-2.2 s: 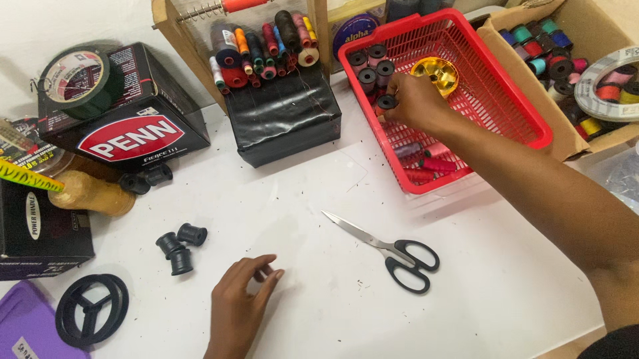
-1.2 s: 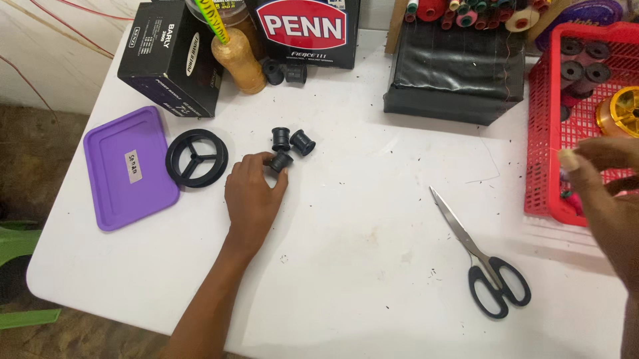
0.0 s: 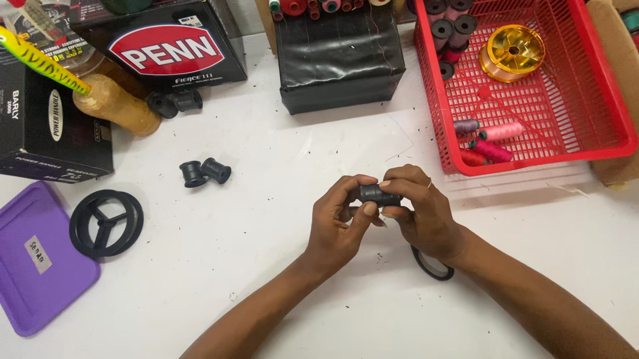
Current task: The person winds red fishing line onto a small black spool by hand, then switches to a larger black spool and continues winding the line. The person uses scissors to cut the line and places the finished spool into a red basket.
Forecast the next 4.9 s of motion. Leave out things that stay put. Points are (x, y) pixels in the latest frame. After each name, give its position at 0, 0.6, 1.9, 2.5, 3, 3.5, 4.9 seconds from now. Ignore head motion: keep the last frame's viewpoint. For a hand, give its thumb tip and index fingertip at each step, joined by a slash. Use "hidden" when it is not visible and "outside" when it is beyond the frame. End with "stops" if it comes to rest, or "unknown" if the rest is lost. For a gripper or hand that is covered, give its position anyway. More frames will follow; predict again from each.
small black plastic spool: (379, 195) (279, 136) (350, 61) (372, 136) (386, 147) (373, 164) (361, 141)
thin red line: (385, 50) (385, 50) (341, 23) (368, 59) (368, 76) (354, 88) (340, 88)
left hand: (375, 202)/(376, 181) (274, 153)/(275, 131) (337, 69)/(346, 63) (365, 150)/(364, 124) (373, 155)/(370, 127) (361, 169)/(361, 147) (340, 140)/(348, 131)
right hand: (385, 208)/(384, 181) (398, 173)/(391, 165) (382, 142)/(376, 140) (386, 151)/(386, 151) (384, 171)/(378, 173) (379, 146)/(376, 144) (365, 160)/(366, 154)

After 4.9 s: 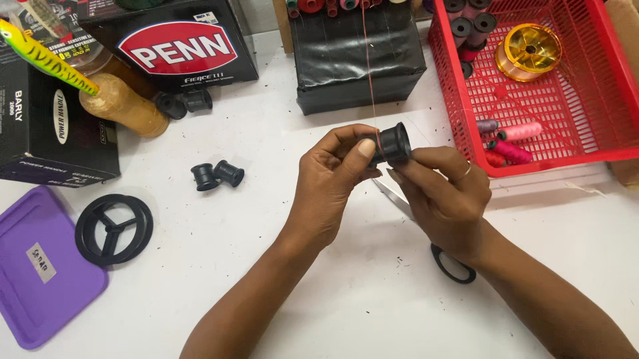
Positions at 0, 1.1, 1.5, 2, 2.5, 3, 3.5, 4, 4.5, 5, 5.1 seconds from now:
small black plastic spool: (390, 145) (395, 149) (392, 156) (397, 146) (394, 140) (396, 152) (399, 140) (412, 147) (405, 147) (403, 141) (398, 136)
thin red line: (370, 90) (373, 88) (366, 59) (368, 49) (364, 50) (362, 47) (370, 66) (385, 73) (379, 80) (379, 75) (373, 75)
left hand: (370, 143)/(376, 134) (364, 139)/(381, 140) (394, 166)/(407, 119) (395, 155)/(407, 118) (392, 142)/(404, 111) (393, 139)/(417, 115) (384, 148)/(391, 131) (401, 153)/(400, 152) (401, 155)/(390, 134) (395, 156)/(386, 129) (395, 160)/(379, 124)
right hand: (394, 164)/(395, 158) (386, 172)/(398, 119) (396, 174)/(392, 130) (391, 167)/(396, 123) (380, 172)/(400, 117) (425, 160)/(399, 118) (431, 162)/(414, 108) (468, 124)/(414, 118) (426, 150)/(401, 127) (420, 161)/(425, 91) (439, 165)/(459, 104)

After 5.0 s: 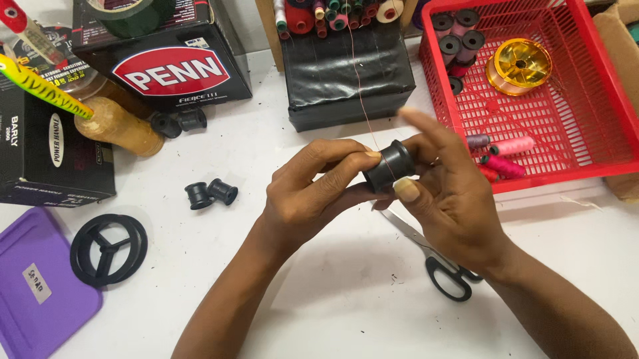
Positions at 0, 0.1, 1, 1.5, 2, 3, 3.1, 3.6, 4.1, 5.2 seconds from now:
small black plastic spool: (388, 167) (383, 162) (400, 171) (398, 165) (395, 162) (376, 173) (380, 173) (390, 180) (394, 185) (384, 201)
thin red line: (362, 103) (357, 102) (371, 110) (369, 102) (365, 100) (361, 105) (366, 103) (374, 106) (361, 62) (394, 91)
left hand: (382, 180)/(370, 156) (382, 184)/(363, 151) (404, 209)/(381, 159) (398, 192)/(381, 154) (394, 194)/(379, 147) (368, 192)/(361, 162) (375, 198)/(362, 157) (372, 193)/(369, 184) (372, 192)/(368, 193) (364, 202)/(358, 197)
right hand: (404, 188)/(410, 116) (422, 194)/(442, 132) (405, 188)/(417, 189) (448, 215)/(446, 170) (417, 173)/(405, 127) (402, 179)/(396, 133) (389, 191)/(404, 144) (417, 176)/(404, 143) (365, 117)/(353, 110) (394, 144)/(392, 129)

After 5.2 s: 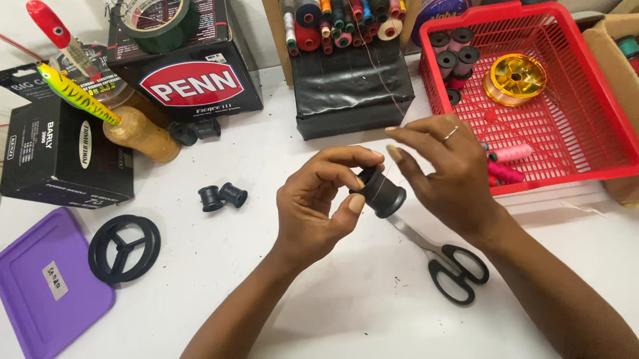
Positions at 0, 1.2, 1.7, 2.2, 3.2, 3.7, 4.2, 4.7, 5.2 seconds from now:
small black plastic spool: (381, 192) (392, 167) (363, 145) (384, 170) (362, 150) (359, 156) (385, 189) (409, 222) (418, 234)
thin red line: (391, 98) (356, 106) (372, 111) (397, 81) (389, 92) (396, 90) (405, 82) (407, 98) (397, 112)
left hand: (363, 193)/(358, 188) (376, 186)/(371, 153) (355, 168)/(337, 136) (375, 182)/(370, 149) (358, 173)/(339, 149) (352, 172)/(339, 171) (383, 207)/(376, 157) (391, 231)/(394, 193) (401, 251)/(408, 206)
right hand: (393, 145)/(391, 132) (372, 190)/(410, 148) (365, 201)/(365, 202) (393, 201)/(401, 203) (405, 208)/(404, 207) (388, 208)/(405, 161) (399, 218)/(413, 164) (432, 231)/(413, 193) (410, 188)/(406, 182)

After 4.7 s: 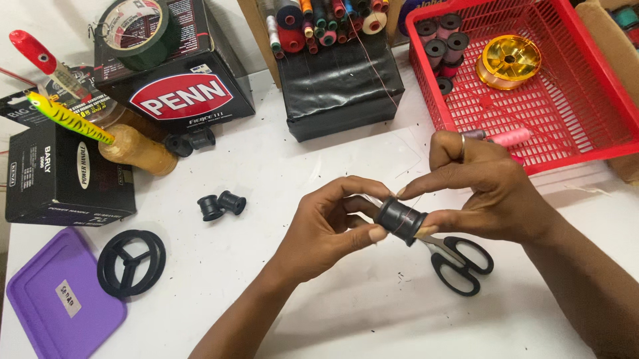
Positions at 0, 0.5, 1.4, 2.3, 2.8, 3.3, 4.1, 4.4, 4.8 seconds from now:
small black plastic spool: (400, 220) (410, 233) (371, 177) (370, 174) (383, 174) (368, 158) (375, 170) (377, 164) (393, 190)
thin red line: (389, 95) (380, 110) (378, 109) (355, 103) (387, 100) (369, 107) (371, 92) (377, 91) (377, 82)
left hand: (383, 231)/(384, 192) (394, 251)/(397, 206) (366, 197)/(356, 163) (364, 196)/(342, 159) (377, 195)/(367, 160) (362, 179)/(344, 148) (367, 190)/(354, 156) (372, 185)/(356, 154) (376, 207)/(369, 169)
right hand: (424, 228)/(403, 191) (399, 187)/(395, 180) (388, 197)/(386, 203) (358, 183)/(360, 171) (392, 197)/(391, 190) (357, 176)/(364, 173) (366, 167)/(369, 156) (370, 198)/(380, 201) (373, 156)/(374, 149)

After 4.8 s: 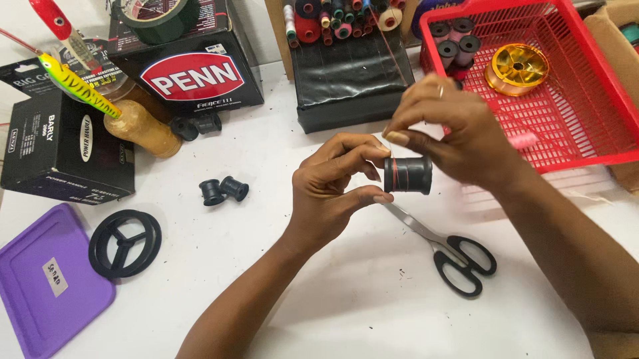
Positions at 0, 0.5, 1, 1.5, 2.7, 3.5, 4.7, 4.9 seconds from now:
small black plastic spool: (407, 175) (398, 164) (381, 141) (382, 152) (377, 159) (389, 151) (382, 145) (397, 163)
thin red line: (397, 68) (431, 68) (397, 74) (398, 76) (383, 67) (398, 47) (404, 52) (405, 50)
left hand: (389, 191)/(384, 152) (388, 180)/(381, 146) (375, 162)/(363, 131) (372, 169)/(362, 139) (365, 170)/(361, 143) (380, 161)/(374, 130) (378, 161)/(372, 135) (389, 176)/(381, 147)
right hand: (387, 142)/(389, 135) (402, 145)/(407, 140) (386, 183)/(395, 187) (380, 146)/(393, 144) (365, 130)/(369, 129) (381, 115)/(385, 118) (389, 149)/(397, 146) (383, 124)/(391, 124)

